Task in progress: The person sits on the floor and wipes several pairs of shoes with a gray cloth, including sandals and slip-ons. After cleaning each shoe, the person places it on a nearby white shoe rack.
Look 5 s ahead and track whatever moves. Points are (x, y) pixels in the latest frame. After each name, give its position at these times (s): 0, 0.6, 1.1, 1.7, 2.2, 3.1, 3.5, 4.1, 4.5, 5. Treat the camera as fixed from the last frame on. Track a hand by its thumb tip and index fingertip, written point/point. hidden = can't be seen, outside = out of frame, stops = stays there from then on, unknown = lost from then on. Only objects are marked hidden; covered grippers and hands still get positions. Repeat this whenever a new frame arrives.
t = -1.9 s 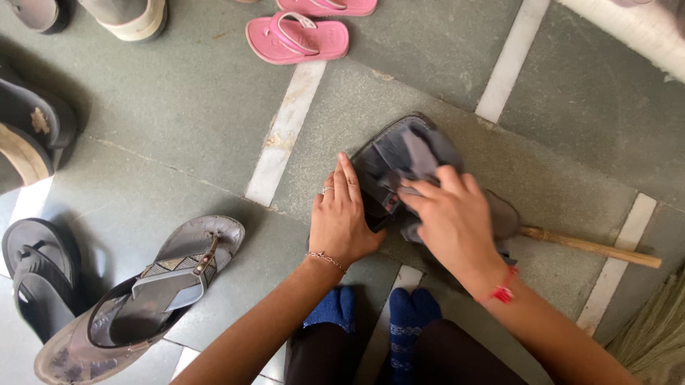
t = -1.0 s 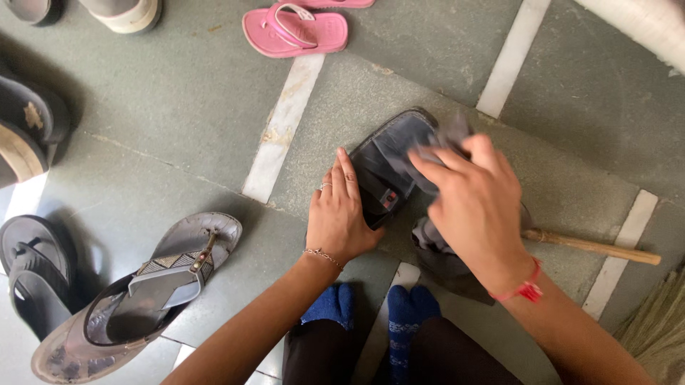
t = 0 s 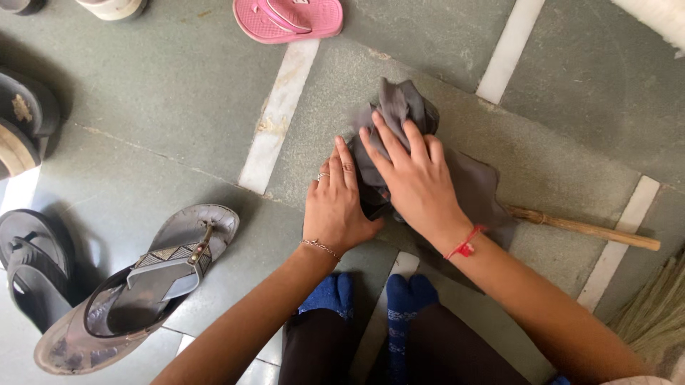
gray cloth duster with wooden handle: (458, 182) (463, 187) (487, 188) (477, 184) (466, 193) (476, 184) (478, 183) (473, 184) (475, 184) (473, 212)
left hand: (380, 216)/(336, 137) (380, 221)/(337, 140) (378, 223)/(337, 145) (377, 229)/(334, 147) (376, 225)/(336, 145) (377, 221)/(333, 140) (378, 221)/(333, 140) (378, 225)/(335, 142) (381, 226)/(338, 143) (373, 230)/(331, 147)
right hand: (395, 166)/(366, 130) (402, 182)/(369, 149) (422, 166)/(395, 128) (405, 179)/(378, 144) (393, 197)/(370, 163) (411, 186)/(379, 163) (416, 188)/(378, 167) (411, 194)/(371, 169) (414, 194)/(373, 171) (410, 189)/(370, 163)

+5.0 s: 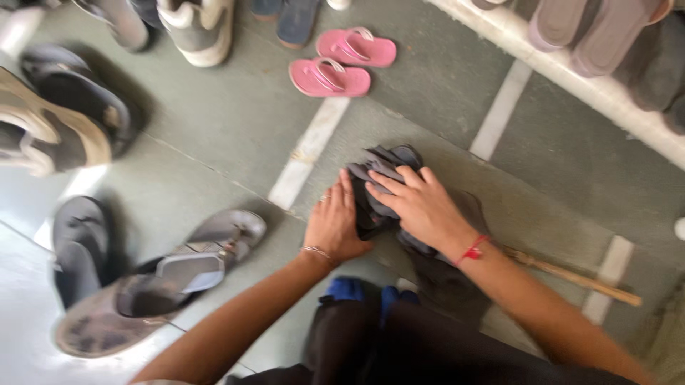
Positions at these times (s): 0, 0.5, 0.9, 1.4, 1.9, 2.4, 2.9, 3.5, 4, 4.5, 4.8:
black slip-on shoe: (369, 209) (367, 209) (364, 185) (451, 220) (414, 197) (388, 193) (386, 187) (384, 197) (388, 187) (392, 184) (380, 175)
gray cloth duster with wooden handle: (455, 230) (436, 256) (453, 213) (522, 250) (454, 234) (463, 193) (467, 196) (455, 192) (471, 188) (489, 200) (473, 194)
left hand: (370, 245)/(341, 169) (365, 247)/(341, 166) (346, 243)/(329, 111) (419, 279)/(416, 126) (411, 235)/(387, 147) (403, 224)/(356, 165) (402, 226)/(356, 167) (402, 214)/(360, 169) (410, 225)/(358, 174) (410, 220)/(356, 167) (389, 209)/(349, 147)
right hand: (403, 209)/(372, 184) (414, 206)/(380, 186) (478, 217)/(406, 169) (576, 217)/(492, 161) (457, 187)/(419, 157) (408, 191)/(383, 166) (409, 182)/(395, 156) (395, 187)/(375, 163) (410, 173)/(398, 141) (451, 167)/(455, 116) (432, 175)/(424, 140)

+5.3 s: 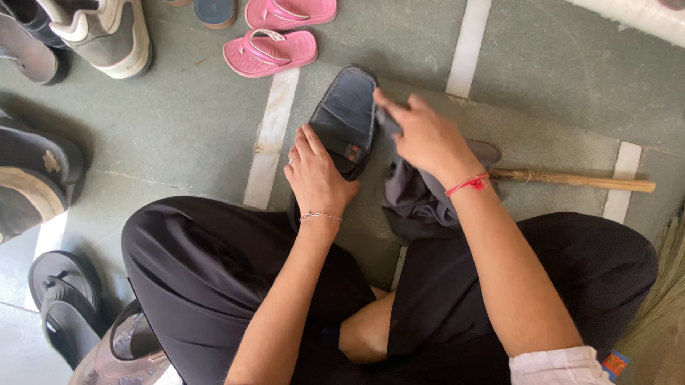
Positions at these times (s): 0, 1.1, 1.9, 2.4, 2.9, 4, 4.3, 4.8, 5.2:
left hand: (354, 185)/(300, 125) (380, 174)/(360, 114) (378, 179)/(361, 117) (378, 179)/(362, 118) (378, 182)/(361, 122) (377, 184)/(360, 125) (377, 179)/(358, 126) (378, 181)/(351, 128) (377, 181)/(351, 128)
right hand: (395, 137)/(379, 96) (380, 123)/(384, 117) (377, 117)/(380, 115) (377, 121)/(380, 119) (373, 123)/(378, 121) (372, 114)/(378, 115) (364, 118)/(369, 113) (367, 120)/(368, 114) (366, 124)/(368, 119)

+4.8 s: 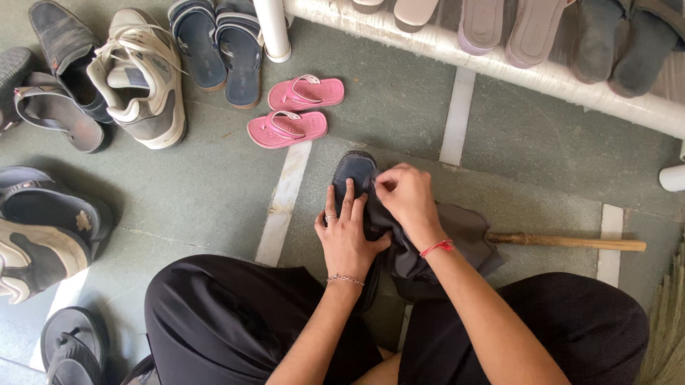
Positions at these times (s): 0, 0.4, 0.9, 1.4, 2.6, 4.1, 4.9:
gray cloth duster with wooden handle: (412, 248) (413, 249) (412, 247) (410, 247) (409, 248) (441, 224) (440, 224)
right hand: (378, 186)/(378, 181) (376, 189)/(378, 186) (377, 182)/(378, 178) (379, 186)/(378, 184) (380, 182)/(380, 177) (376, 184)/(364, 160) (365, 192)/(356, 169)

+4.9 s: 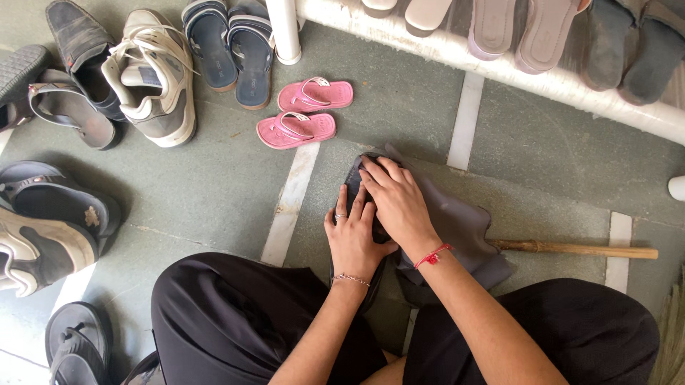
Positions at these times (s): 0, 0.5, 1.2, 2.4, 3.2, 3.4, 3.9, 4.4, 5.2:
black slip-on shoe: (364, 217) (364, 218) (363, 217) (365, 218) (365, 217) (366, 223) (363, 205) (357, 195) (341, 188)
gray cloth duster with wooden handle: (449, 225) (451, 225) (453, 228) (426, 238) (427, 244) (427, 246) (428, 256) (433, 256) (408, 250)
left hand: (392, 247)/(372, 199) (393, 243)/(373, 196) (393, 244)/(373, 195) (392, 244)/(372, 199) (391, 247)/(372, 198) (386, 244)/(357, 193) (347, 211)/(329, 207) (341, 212)/(327, 198) (382, 218)/(373, 216)
right hand: (374, 193)/(365, 170) (383, 200)/(375, 172) (391, 201)/(383, 179) (405, 179)/(396, 166) (399, 211)/(398, 195) (396, 199)/(398, 182) (419, 228)/(409, 189) (396, 210)/(390, 181) (382, 212)/(381, 177)

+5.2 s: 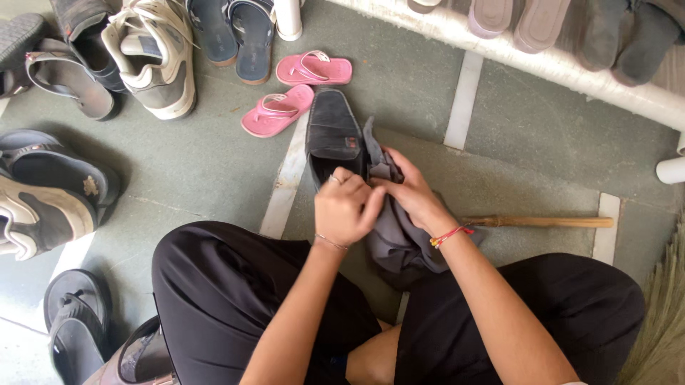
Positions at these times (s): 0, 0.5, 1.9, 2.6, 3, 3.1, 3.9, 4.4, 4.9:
black slip-on shoe: (336, 153) (329, 141) (369, 162) (356, 177) (374, 174) (371, 176) (400, 181) (370, 150) (375, 173)
gray cloth duster with wooden handle: (399, 219) (400, 209) (402, 220) (424, 198) (407, 215) (405, 222) (426, 218) (419, 212) (411, 209)
left hand: (375, 184)/(367, 183) (367, 207)/(345, 174) (334, 185)/(343, 176) (323, 191)/(332, 191) (321, 189)/(332, 182) (324, 186)/(335, 181) (365, 173)/(354, 204) (316, 159)/(346, 177) (340, 169)/(351, 178)
right hand: (375, 181)/(376, 147) (387, 164)/(394, 136) (393, 172)/(370, 146) (375, 195)/(347, 176) (411, 161)/(385, 137) (410, 173)/(385, 146) (452, 145)/(422, 130) (413, 164)/(401, 137) (387, 160)/(393, 142)

